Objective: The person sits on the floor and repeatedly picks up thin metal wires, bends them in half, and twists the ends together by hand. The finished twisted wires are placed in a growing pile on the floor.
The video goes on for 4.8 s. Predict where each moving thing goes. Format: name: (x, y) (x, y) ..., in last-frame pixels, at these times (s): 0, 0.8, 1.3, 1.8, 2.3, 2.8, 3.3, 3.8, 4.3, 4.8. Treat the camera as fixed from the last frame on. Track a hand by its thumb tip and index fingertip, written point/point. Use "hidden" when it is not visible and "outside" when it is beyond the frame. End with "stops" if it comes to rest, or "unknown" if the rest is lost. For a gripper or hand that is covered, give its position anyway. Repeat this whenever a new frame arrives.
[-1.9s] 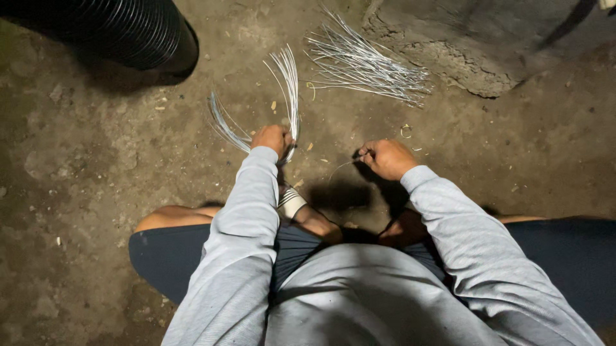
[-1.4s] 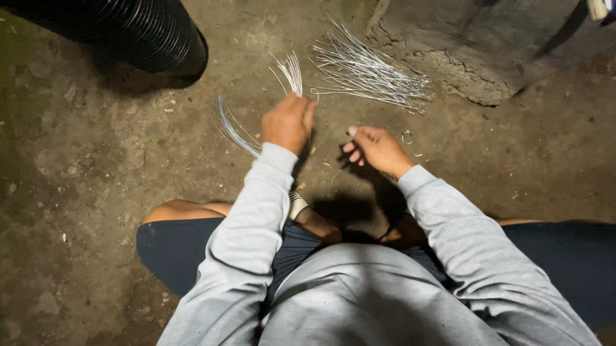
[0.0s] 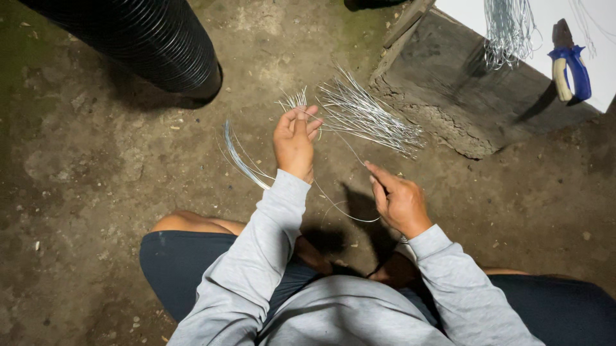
thin metal wire: (371, 221) (383, 142) (379, 145) (334, 170) (336, 156) (334, 153) (335, 152) (331, 146) (353, 144) (359, 152)
left hand: (301, 113)/(305, 108) (372, 155)/(374, 149) (369, 155)/(372, 150) (311, 115)/(320, 109) (269, 97)/(277, 90) (240, 91)/(250, 90) (235, 93)/(244, 93) (250, 91)/(258, 84) (370, 163)/(365, 154) (368, 167)/(369, 167)
right hand: (372, 180)/(366, 164) (393, 143)/(399, 128) (388, 145)/(389, 135) (339, 179)/(339, 171) (373, 174)/(376, 168) (395, 172)/(397, 166) (396, 173)/(401, 167) (387, 167)/(388, 170) (381, 166)/(380, 168) (375, 174)/(373, 176)

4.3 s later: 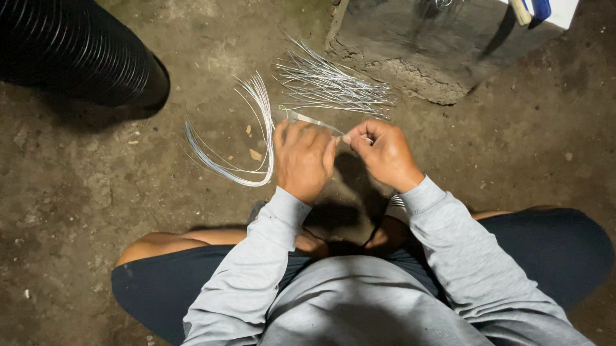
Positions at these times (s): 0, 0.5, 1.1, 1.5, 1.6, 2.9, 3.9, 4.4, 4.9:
thin metal wire: (318, 123) (326, 131) (337, 141) (341, 149) (340, 150) (331, 120) (345, 144) (335, 119) (348, 150)
left hand: (335, 141)/(329, 133) (337, 144)/(339, 143) (335, 140)/(336, 138) (337, 150)/(336, 152) (335, 151)/(332, 152) (345, 153)/(345, 162) (347, 152)/(342, 154) (353, 158)/(353, 165) (345, 157)/(346, 133)
right hand: (350, 140)/(351, 142) (347, 149)/(345, 152) (351, 144)/(348, 149) (347, 150)/(345, 154) (347, 153)/(346, 154) (359, 163)/(356, 153) (364, 158)/(358, 155) (362, 161)/(360, 158) (365, 158)/(365, 151)

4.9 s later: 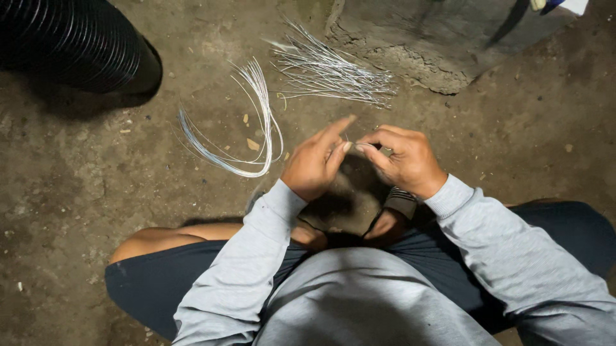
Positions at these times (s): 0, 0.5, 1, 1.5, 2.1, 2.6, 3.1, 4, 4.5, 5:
curved bundle of thin wires: (269, 147) (269, 147) (269, 147) (269, 147) (267, 135) (267, 133) (266, 145) stops
thin metal wire: (346, 140) (363, 146) (362, 117) (382, 71) hidden hidden hidden hidden hidden hidden
thin metal wire: hidden hidden hidden hidden hidden (284, 152) (287, 135) (368, 144) (376, 165) (352, 204)
left hand: (343, 148)/(344, 122) (356, 151)/(348, 151) (321, 131)/(318, 130) (270, 165)/(259, 151) (264, 164)/(263, 160) (274, 154)/(273, 151) (279, 141)/(276, 139) (331, 158)/(336, 148) (239, 112)/(228, 96) (237, 100)/(241, 85)
right hand: (364, 148)/(364, 141) (391, 135)/(386, 140) (449, 86)/(445, 89) (435, 65)/(437, 66) (362, 143)/(359, 131) (355, 158)/(351, 149) (353, 160)/(349, 152) (383, 104)/(378, 90) (390, 114)/(389, 97) (346, 170)/(337, 163)

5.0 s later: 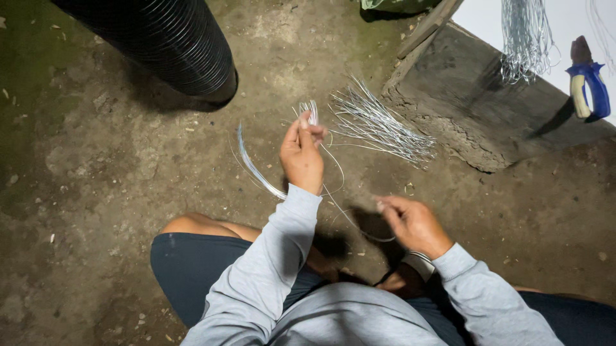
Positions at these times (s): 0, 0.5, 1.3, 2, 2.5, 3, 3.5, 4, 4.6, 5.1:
thin metal wire: (380, 240) (385, 160) (393, 164) (351, 178) (348, 164) (350, 165) (374, 137) (372, 160) (373, 159) (386, 170)
left hand: (304, 123)/(309, 112) (377, 155)/(378, 147) (387, 172)/(389, 166) (330, 126)/(343, 125) (258, 106)/(270, 99) (239, 109)/(249, 109) (334, 125)/(320, 119) (392, 184)/(390, 178) (386, 177)/(387, 176) (386, 187)/(380, 188)
right hand: (381, 209)/(373, 200) (394, 176)/(399, 157) (399, 167)/(402, 159) (358, 191)/(358, 185) (407, 189)/(412, 181) (422, 189)/(425, 183) (414, 171)/(413, 170) (398, 184)/(397, 187) (399, 185)/(395, 189) (393, 193)/(395, 195)

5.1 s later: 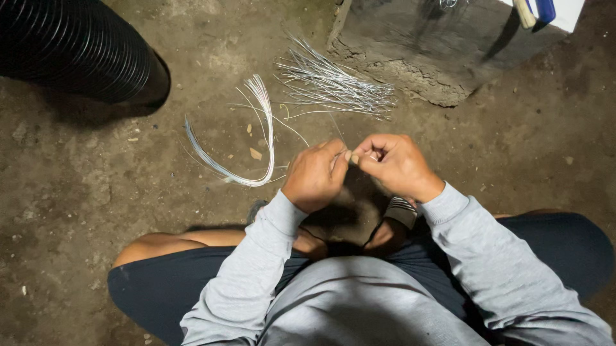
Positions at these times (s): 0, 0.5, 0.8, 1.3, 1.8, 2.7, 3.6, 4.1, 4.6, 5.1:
thin metal wire: (342, 137) (314, 101) (346, 140) (317, 96) (347, 139) (339, 140) (373, 109) hidden hidden hidden
thin metal wire: hidden hidden hidden hidden hidden hidden (314, 154) (314, 154) (316, 163) (339, 163)
left hand: (345, 156)/(340, 159) (345, 154)/(343, 157) (349, 160)/(349, 159) (347, 158)/(346, 164) (349, 161)/(348, 161) (339, 153)/(340, 140) (297, 124)/(291, 113) (292, 191)/(288, 163) (285, 186)/(285, 180) (326, 167)/(329, 165)
right hand: (355, 159)/(357, 161) (363, 153)/(357, 155) (365, 158)/(360, 163) (364, 164)/(360, 153) (364, 156)/(359, 160) (356, 151)/(359, 153) (453, 86)/(452, 94) (431, 106)/(423, 107) (364, 156)/(363, 147) (366, 135)/(366, 137)

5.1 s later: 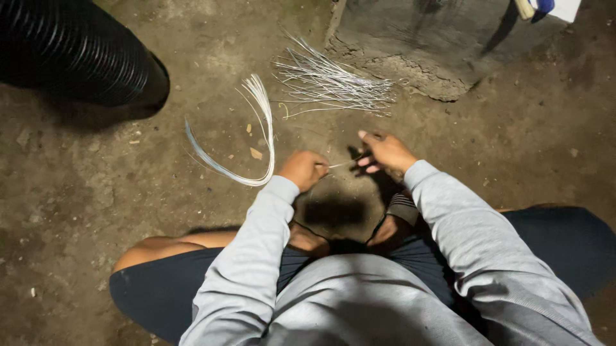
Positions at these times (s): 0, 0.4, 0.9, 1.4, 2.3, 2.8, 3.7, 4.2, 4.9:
thin metal wire: (337, 165) (383, 158) (379, 183) (365, 214) (346, 129) (345, 132) (298, 158) (291, 160) (295, 136)
left hand: (325, 170)/(327, 166) (331, 157)/(329, 161) (248, 120)/(243, 104) (274, 113)/(276, 107) (342, 140)/(341, 129) (341, 141)/(340, 130) (212, 113)/(218, 102) (142, 133)/(153, 127) (171, 109)/(181, 97)
right hand: (364, 135)/(364, 137) (395, 104)/(392, 96) (389, 116)/(385, 101) (354, 159)/(346, 150) (354, 128)/(355, 112) (352, 135)/(351, 118) (350, 167)/(353, 160) (371, 161)/(373, 154) (369, 147)/(369, 149)

